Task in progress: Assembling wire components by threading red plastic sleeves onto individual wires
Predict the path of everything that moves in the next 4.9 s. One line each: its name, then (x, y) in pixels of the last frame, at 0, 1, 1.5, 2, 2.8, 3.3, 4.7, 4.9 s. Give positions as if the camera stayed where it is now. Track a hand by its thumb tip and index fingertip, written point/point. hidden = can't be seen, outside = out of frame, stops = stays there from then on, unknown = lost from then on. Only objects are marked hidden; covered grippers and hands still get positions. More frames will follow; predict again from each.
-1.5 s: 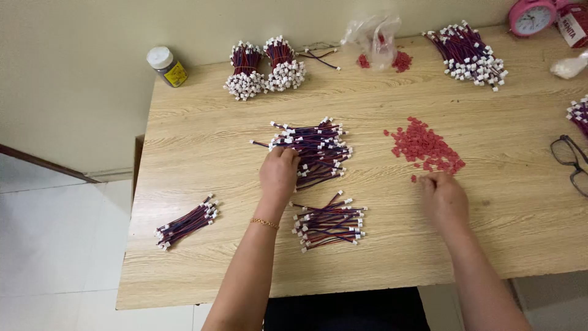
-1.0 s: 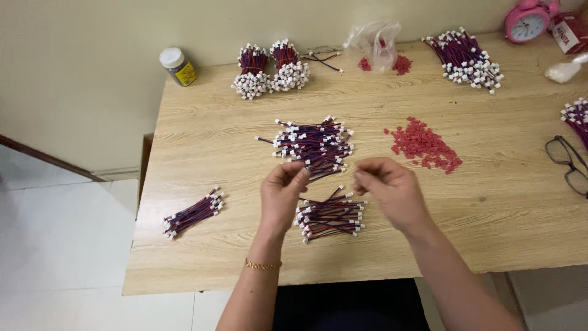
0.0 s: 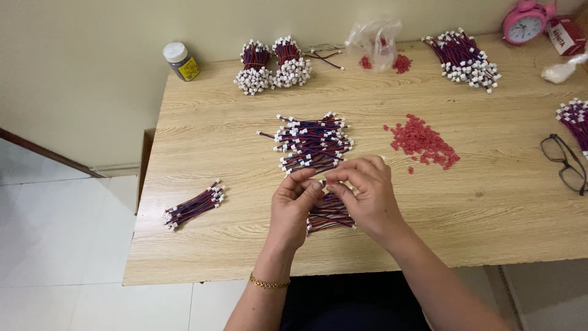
red-blue wire with white connectors: (353, 173) (331, 210) hidden hidden hidden hidden hidden hidden
red-blue wire with white connectors: hidden hidden hidden hidden (333, 157) (353, 171) (361, 179) (360, 180)
small red plastic sleeve: (411, 170) (411, 170) (411, 170) (410, 168) (392, 172) (341, 187) (337, 190) (334, 190)
left hand: (319, 185)/(313, 172) (324, 206)/(323, 189) (283, 140)/(282, 130) (293, 127)/(293, 123) (314, 167)/(312, 167) (319, 187)/(319, 183) (319, 188)/(322, 184) (324, 192)/(325, 186)
right hand: (329, 184)/(328, 177) (320, 206)/(319, 200) (332, 186)/(328, 182) (404, 179)/(412, 169) (393, 176)/(398, 172) (340, 192)/(343, 179) (338, 194)/(335, 185) (335, 192)/(333, 186)

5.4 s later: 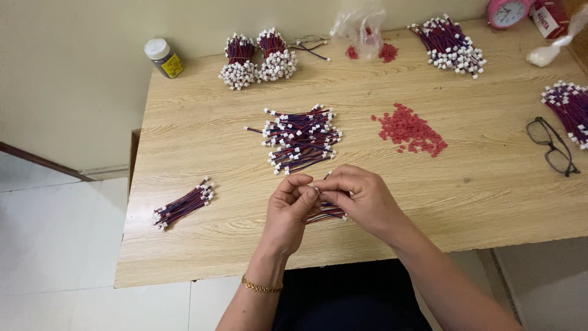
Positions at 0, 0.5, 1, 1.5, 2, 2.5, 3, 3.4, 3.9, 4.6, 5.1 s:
red-blue wire with white connectors: hidden hidden hidden hidden (312, 128) (329, 176) (330, 186) (332, 187) (329, 198) hidden hidden
small red plastic sleeve: hidden hidden hidden hidden (354, 141) (310, 178) (312, 188) (315, 188) hidden hidden hidden
left hand: (314, 190)/(311, 180) (318, 206)/(317, 193) (289, 173)/(285, 169) (302, 137)/(297, 124) (294, 137)/(289, 126) (315, 181)/(306, 169) (305, 185)/(303, 175) (310, 186)/(307, 174) (317, 207)/(314, 187) (297, 145)/(290, 135) (291, 139)/(288, 138)
right hand: (320, 193)/(313, 187) (315, 205)/(316, 202) (397, 152)/(403, 146) (396, 147)/(398, 147) (351, 149)/(353, 137) (311, 179)/(310, 173) (312, 190)/(309, 187) (313, 190)/(312, 185) (309, 210)/(309, 204) (395, 154)/(398, 143) (397, 152)/(400, 148)

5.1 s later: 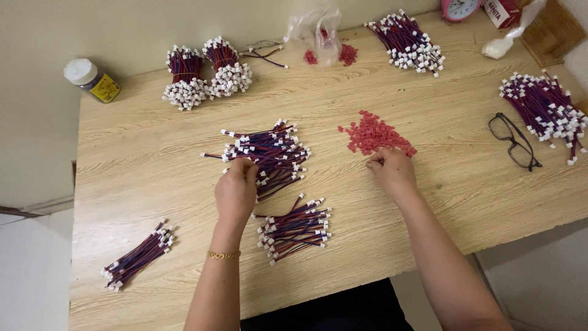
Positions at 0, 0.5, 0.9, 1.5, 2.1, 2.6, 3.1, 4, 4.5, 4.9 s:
red-blue wire with white connectors: (274, 165) (276, 187) (303, 191) (319, 214) (310, 224) (306, 230) hidden hidden hidden hidden
small red plastic sleeve: hidden (346, 178) (292, 222) (288, 240) hidden hidden hidden hidden hidden hidden
small red plastic sleeve: hidden hidden hidden hidden hidden hidden hidden hidden (374, 157) (360, 172)
left hand: (256, 169)/(252, 167) (257, 197)/(260, 187) (268, 215)/(267, 204) (282, 229)/(275, 213) (286, 232)/(278, 214) (286, 235)/(284, 215) (248, 194)/(244, 187) (236, 158)/(234, 152) (233, 163)/(230, 158) (240, 179)/(237, 170)
right hand: (369, 165)/(372, 161) (346, 186)/(348, 176) (296, 227)/(293, 219) (288, 242)/(285, 234) (288, 243)/(287, 235) (290, 232)/(292, 230) (382, 162)/(387, 156) (393, 159)/(393, 153) (378, 162)/(379, 157) (360, 179)/(361, 168)

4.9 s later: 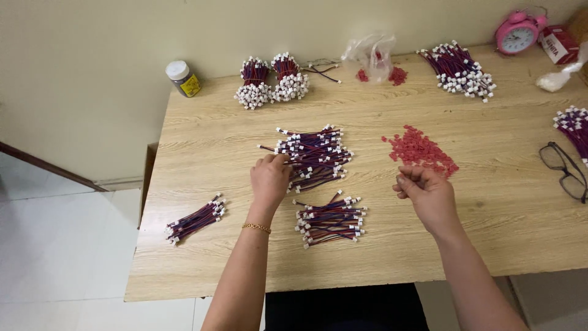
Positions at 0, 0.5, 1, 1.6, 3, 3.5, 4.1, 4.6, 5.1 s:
red-blue wire with white connectors: hidden hidden (297, 165) (320, 170) (336, 212) hidden hidden hidden hidden
red-blue wire with white connectors: hidden hidden hidden hidden hidden hidden (307, 140) (336, 168) (348, 173)
small red plastic sleeve: (400, 172) (395, 177) (380, 178) (326, 189) hidden hidden hidden hidden hidden
small red plastic sleeve: hidden hidden hidden hidden hidden hidden hidden (351, 189) (339, 199)
left hand: (289, 168)/(287, 160) (291, 174)/(287, 164) (283, 171)/(279, 164) (295, 178)/(289, 167) (322, 219)/(319, 204) (296, 148)/(300, 143) (304, 170)/(297, 159) (318, 192)/(311, 183) (321, 197)/(322, 187)
right hand: (399, 179)/(401, 170) (394, 182)/(397, 174) (378, 186)/(382, 175) (325, 195)/(324, 185) (321, 219)/(319, 214) (366, 192)/(363, 187) (428, 176)/(432, 177) (352, 194)/(351, 188) (343, 201)/(339, 193)

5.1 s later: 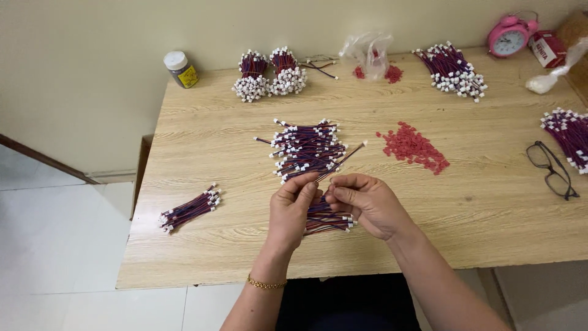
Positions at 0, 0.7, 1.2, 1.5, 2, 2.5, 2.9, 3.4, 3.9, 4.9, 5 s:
red-blue wire with white connectors: (342, 163) (345, 171) (341, 189) (342, 198) (344, 199) (345, 202) hidden hidden hidden hidden hidden
left hand: (314, 186)/(315, 176) (316, 189)/(317, 180) (318, 193)/(313, 178) (320, 197)/(315, 180) (321, 200)/(316, 180) (328, 209)/(329, 192) (306, 195)/(303, 191) (297, 158)/(297, 149) (288, 156)/(285, 154) (299, 153)/(299, 150) (298, 159)/(299, 156)
right hand: (336, 190)/(332, 182) (335, 187)/(334, 178) (321, 194)/(321, 191) (324, 198)/(322, 194) (323, 204)/(322, 197) (326, 209)/(327, 206) (409, 169)/(413, 161) (416, 160)/(419, 161) (417, 168)/(416, 161) (415, 173)/(422, 175) (416, 172)/(421, 173)

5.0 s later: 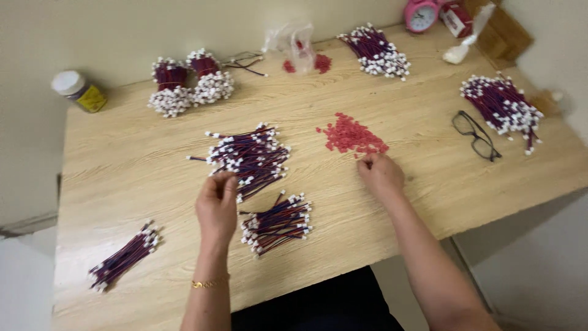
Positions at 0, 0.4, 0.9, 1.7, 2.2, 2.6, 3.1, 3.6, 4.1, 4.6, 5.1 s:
red-blue wire with white connectors: (252, 163) (274, 181) (284, 187) (293, 199) (284, 223) (285, 225) (289, 224) (287, 227) (287, 233) (280, 213) hidden
small red plastic sleeve: hidden (312, 186) (290, 202) (264, 219) (266, 221) (267, 224) (269, 227) hidden hidden hidden hidden
left hand: (232, 180)/(233, 176) (244, 202)/(244, 193) (255, 210)/(255, 199) (264, 220)/(256, 205) (263, 226)/(254, 208) (264, 227)/(258, 211) (268, 226)/(260, 207) (267, 229)/(259, 209) (268, 246)/(263, 220) (261, 226)/(259, 219) (227, 170)/(225, 161)
right hand: (359, 164)/(364, 163) (318, 186)/(318, 178) (294, 209)/(290, 195) (264, 221)/(263, 215) (262, 234)/(257, 227) (263, 234)/(258, 225) (268, 231)/(265, 222) (265, 234)/(262, 228) (271, 247)/(266, 241) (339, 164)/(339, 157) (354, 151)/(361, 152)

